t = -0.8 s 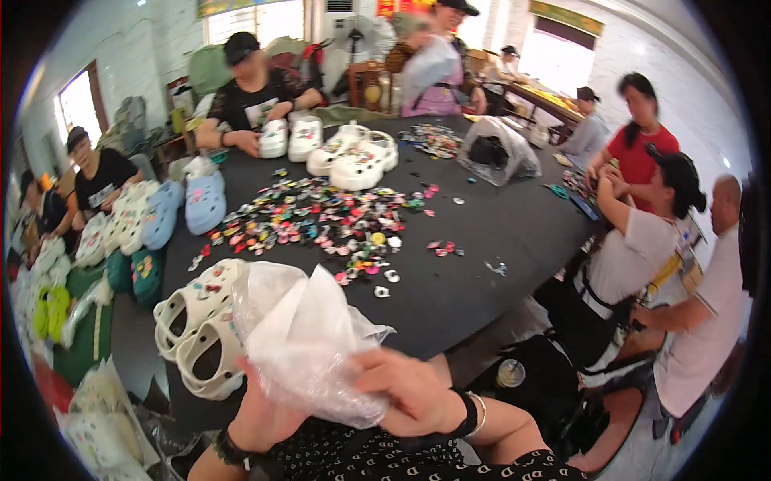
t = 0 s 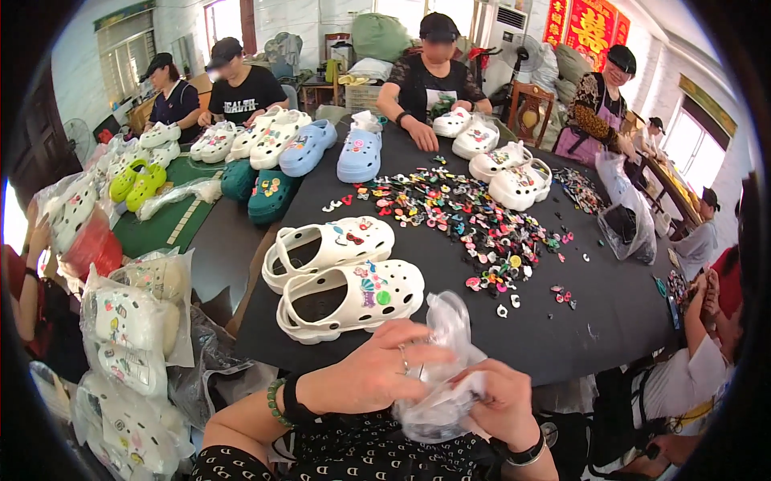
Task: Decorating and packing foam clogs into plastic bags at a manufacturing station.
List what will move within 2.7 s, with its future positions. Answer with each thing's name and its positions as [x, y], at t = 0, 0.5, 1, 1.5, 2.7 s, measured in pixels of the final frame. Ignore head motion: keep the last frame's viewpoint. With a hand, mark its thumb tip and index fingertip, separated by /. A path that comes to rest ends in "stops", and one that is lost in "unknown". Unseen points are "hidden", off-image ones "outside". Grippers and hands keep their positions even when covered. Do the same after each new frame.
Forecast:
clear plastic bag with white paper: [438, 373] [440, 354] [431, 403] [408, 360] hidden
left hand: [407, 388]/[421, 396] [419, 369]/[412, 311] [404, 406]/[424, 392] [409, 374]/[410, 338] [300, 243]/[308, 240]
right hand: [467, 399]/[461, 388] [446, 397]/[447, 381] [449, 412]/[452, 386] [415, 391]/[419, 381] [445, 344]/[446, 332]

